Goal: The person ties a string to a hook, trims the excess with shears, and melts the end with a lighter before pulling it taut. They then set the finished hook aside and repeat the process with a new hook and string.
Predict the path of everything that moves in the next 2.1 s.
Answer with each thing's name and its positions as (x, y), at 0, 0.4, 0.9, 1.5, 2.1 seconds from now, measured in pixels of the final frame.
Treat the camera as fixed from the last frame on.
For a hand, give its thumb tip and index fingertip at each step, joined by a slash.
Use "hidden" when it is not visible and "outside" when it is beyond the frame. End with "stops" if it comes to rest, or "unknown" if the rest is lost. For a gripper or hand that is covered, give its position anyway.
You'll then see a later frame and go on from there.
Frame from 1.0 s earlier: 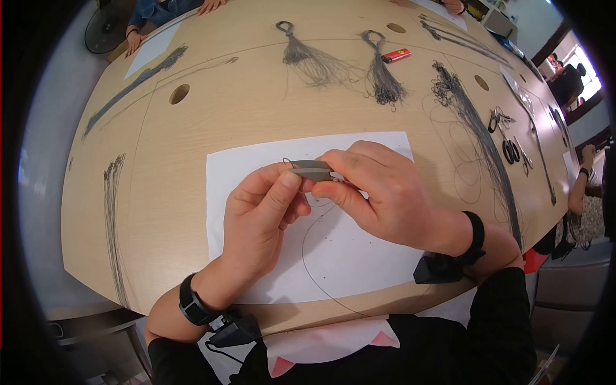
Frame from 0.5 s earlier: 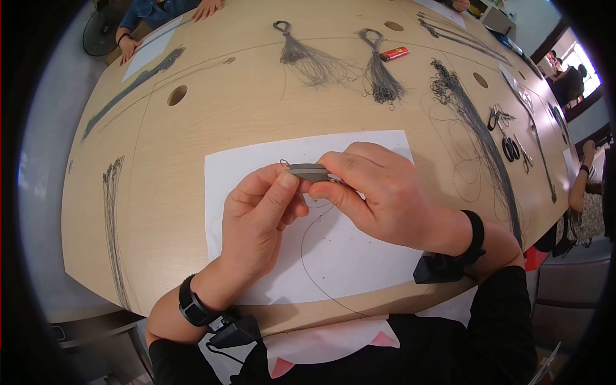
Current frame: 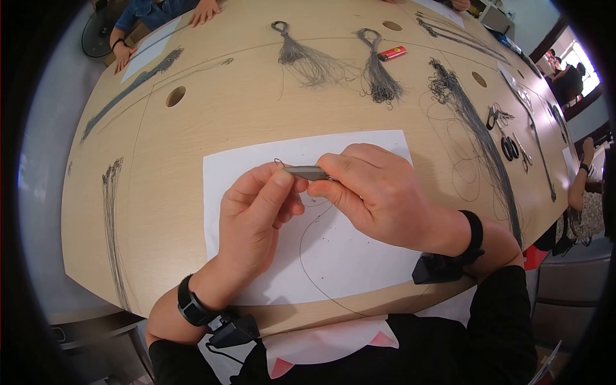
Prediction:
small thread shears with pink handle: (317, 173) (326, 165) (331, 191) stops
fishing hook with tied dark string: (279, 162) (281, 164) (310, 200) (309, 184) (314, 200)
left hand: (280, 175)/(291, 168) (282, 179)/(293, 172) (305, 199)/(311, 188) (310, 202)/(313, 194) (310, 202)/(316, 191)

